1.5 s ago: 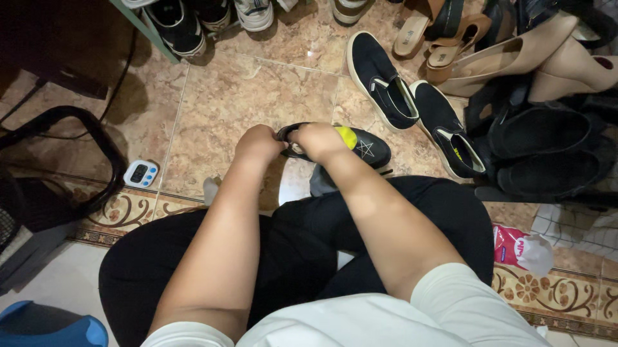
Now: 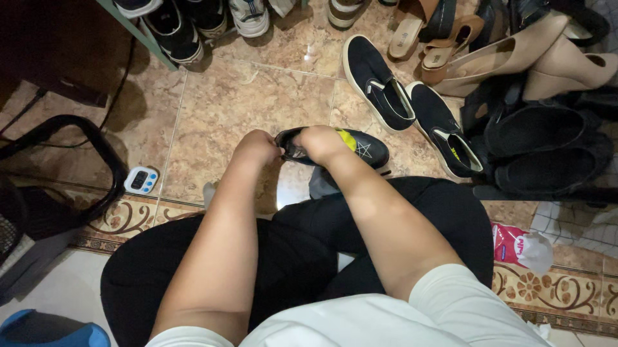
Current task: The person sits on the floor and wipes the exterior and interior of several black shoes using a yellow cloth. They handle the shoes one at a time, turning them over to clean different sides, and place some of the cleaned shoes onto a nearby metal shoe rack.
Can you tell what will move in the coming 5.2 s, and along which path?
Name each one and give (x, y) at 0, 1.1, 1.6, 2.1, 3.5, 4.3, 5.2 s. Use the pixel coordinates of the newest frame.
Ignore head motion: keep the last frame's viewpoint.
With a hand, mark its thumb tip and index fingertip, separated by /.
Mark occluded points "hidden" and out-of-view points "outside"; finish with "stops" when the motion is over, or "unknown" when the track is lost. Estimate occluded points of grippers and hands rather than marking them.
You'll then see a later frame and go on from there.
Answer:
right hand: (303, 146)/(299, 147) (302, 147)/(305, 142) (305, 149)/(298, 143) (313, 143)/(314, 145) (308, 148)/(304, 148) (308, 150)/(303, 150) (306, 154)/(296, 150)

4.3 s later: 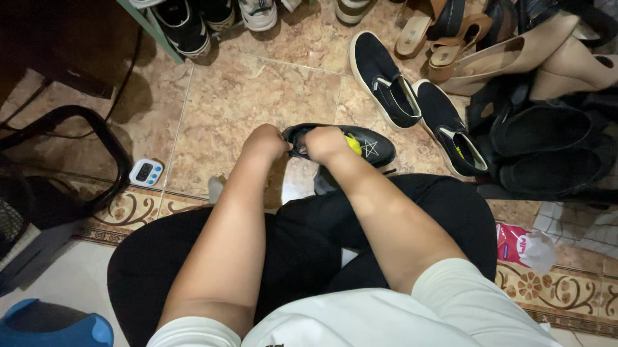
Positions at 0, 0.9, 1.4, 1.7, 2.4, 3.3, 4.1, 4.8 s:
yellow insole: (353, 145) (352, 140) (356, 142) (358, 144) (361, 148) (353, 144) (317, 134) (320, 135)
left hand: (288, 150)/(280, 148) (290, 151)/(282, 150) (288, 151)/(281, 151) (289, 151)/(282, 151) (291, 153)/(283, 154) (291, 149)/(280, 146) (296, 126)/(289, 132) (290, 137)/(288, 129)
right hand: (312, 147)/(307, 147) (310, 150)/(300, 147) (308, 145)/(304, 134) (319, 149)/(317, 149) (319, 143)/(321, 145) (305, 143)/(308, 140) (318, 164)/(298, 140) (307, 153)/(299, 140)

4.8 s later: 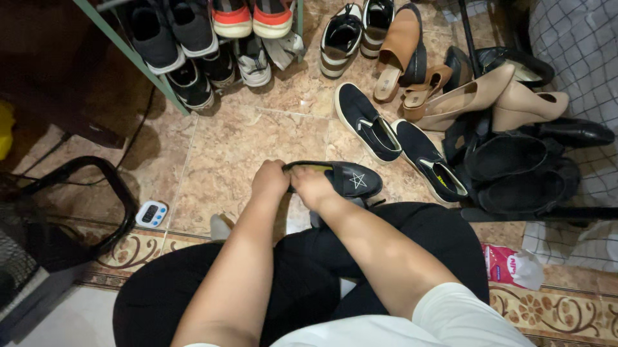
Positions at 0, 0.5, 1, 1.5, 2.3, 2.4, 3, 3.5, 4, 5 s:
black leather loafer with white star: (335, 179) (331, 169) (316, 154) (287, 188) (291, 149) (298, 143) (303, 166) (304, 168) (297, 158) (295, 148)
yellow and grey cloth: (319, 218) (319, 218) (334, 199) (347, 179) (311, 169) (306, 171) (353, 136) (358, 132) (324, 157) (312, 184)
left hand: (286, 173)/(283, 167) (289, 167)/(277, 171) (299, 174)/(294, 174) (275, 178)/(275, 174) (250, 154)/(259, 166) (250, 153)/(257, 169) (255, 159)/(268, 167) (250, 167)/(268, 182) (245, 158)/(265, 165) (235, 157)/(253, 164)
right hand: (302, 188)/(294, 176) (298, 188)/(295, 187) (346, 193)/(366, 192) (384, 135)/(377, 133) (279, 217)/(267, 203) (273, 205)/(264, 198) (378, 114)/(373, 108) (382, 114)/(375, 101) (305, 170)/(299, 160) (326, 179)/(318, 173)

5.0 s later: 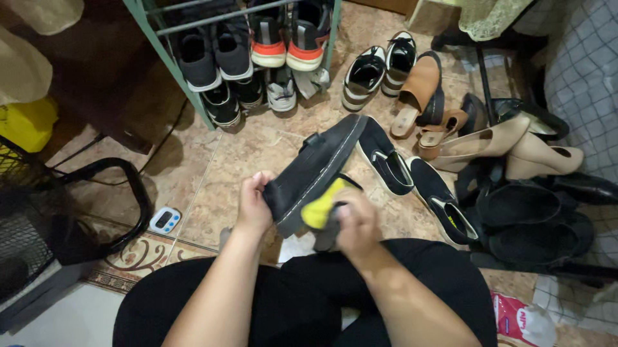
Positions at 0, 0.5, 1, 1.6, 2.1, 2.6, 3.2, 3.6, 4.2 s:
black leather loafer with white star: (314, 173) (326, 168) (333, 172) (332, 170) (331, 168) (333, 169) (335, 173) (326, 175) (349, 177)
yellow and grey cloth: (328, 210) (340, 224) (345, 233) (341, 235) (342, 234) (340, 233) (347, 212) (351, 198) (312, 242)
left hand: (256, 175)/(272, 184) (263, 193)/(278, 201) (316, 192)/(319, 194) (315, 193)/(313, 197) (320, 197)/(318, 189) (322, 199)/(315, 185) (310, 199)/(313, 193) (316, 200)/(317, 193) (334, 239)/(323, 192)
right hand: (343, 207)/(336, 200) (347, 175)/(348, 159) (346, 181)/(346, 158) (340, 189)/(351, 155) (333, 193)/(350, 152) (337, 192)/(340, 155) (341, 195)/(343, 157) (335, 199)/(341, 158) (370, 161)/(345, 161)

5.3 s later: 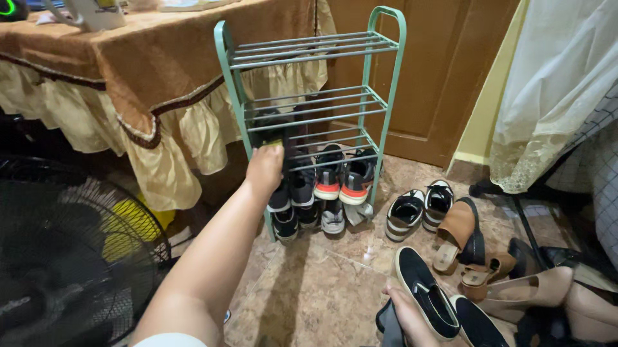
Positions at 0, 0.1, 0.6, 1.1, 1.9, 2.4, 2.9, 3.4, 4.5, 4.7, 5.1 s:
black leather loafer with white star: (268, 130) (267, 134) (268, 160) stops
black leather loafer: (473, 241) (473, 241) (473, 241) (473, 241) (473, 241) (473, 241) (473, 241) (472, 233) outside outside (321, 333)
yellow and grey cloth: (390, 326) (390, 326) outside outside outside outside outside outside outside outside outside
tan mule sandal: (454, 232) (454, 232) (454, 232) (454, 232) (459, 229) (440, 237) (421, 244) (412, 252) stops
black slip-on sneaker with white sole: (427, 292) (427, 292) (427, 292) (427, 292) (427, 292) (427, 292) (413, 305) stops
left hand: (280, 174)/(279, 152) (276, 176)/(275, 154) (310, 188)/(317, 158) outside/(424, 315) (459, 268)/(436, 246) (441, 265)/(418, 248) (440, 269)/(424, 258) (458, 246)/(447, 247) outside (303, 344)/(303, 343) (308, 337)/(303, 332)
right hand: (389, 284)/(381, 290) (388, 285)/(381, 290) (376, 290)/(377, 293) (426, 309)/(422, 298) (447, 287)/(436, 294) (442, 283)/(433, 295) (435, 294)/(427, 297) (428, 328)/(431, 332) outside outside (460, 344)/(451, 333)

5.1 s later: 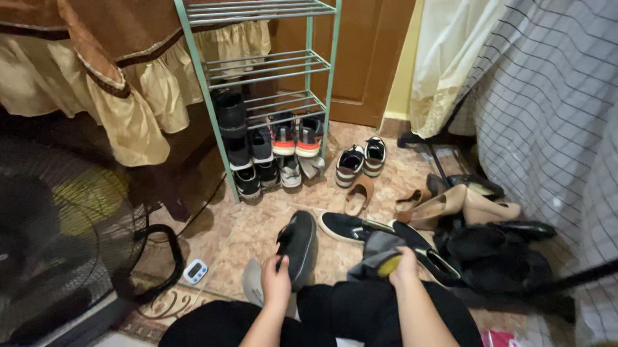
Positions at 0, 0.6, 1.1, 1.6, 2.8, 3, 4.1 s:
black leather loafer: (297, 249) (294, 227) (315, 229) (308, 245) (307, 242) (314, 244) (309, 242)
yellow and grey cloth: (380, 257) (390, 250) (314, 243) (322, 240) (317, 228) (337, 239) (331, 232)
left hand: (286, 258)/(281, 257) (279, 237)/(273, 239) (283, 244)/(281, 246) (287, 245)/(287, 245) (284, 247)/(286, 248) (286, 247)/(271, 244) (276, 245)/(272, 249)
right hand: (399, 243)/(392, 239) (436, 223)/(436, 219) (291, 276)/(281, 266) (325, 236)/(324, 223) (314, 241)/(305, 230) (343, 229)/(337, 214) (320, 237)/(335, 216)

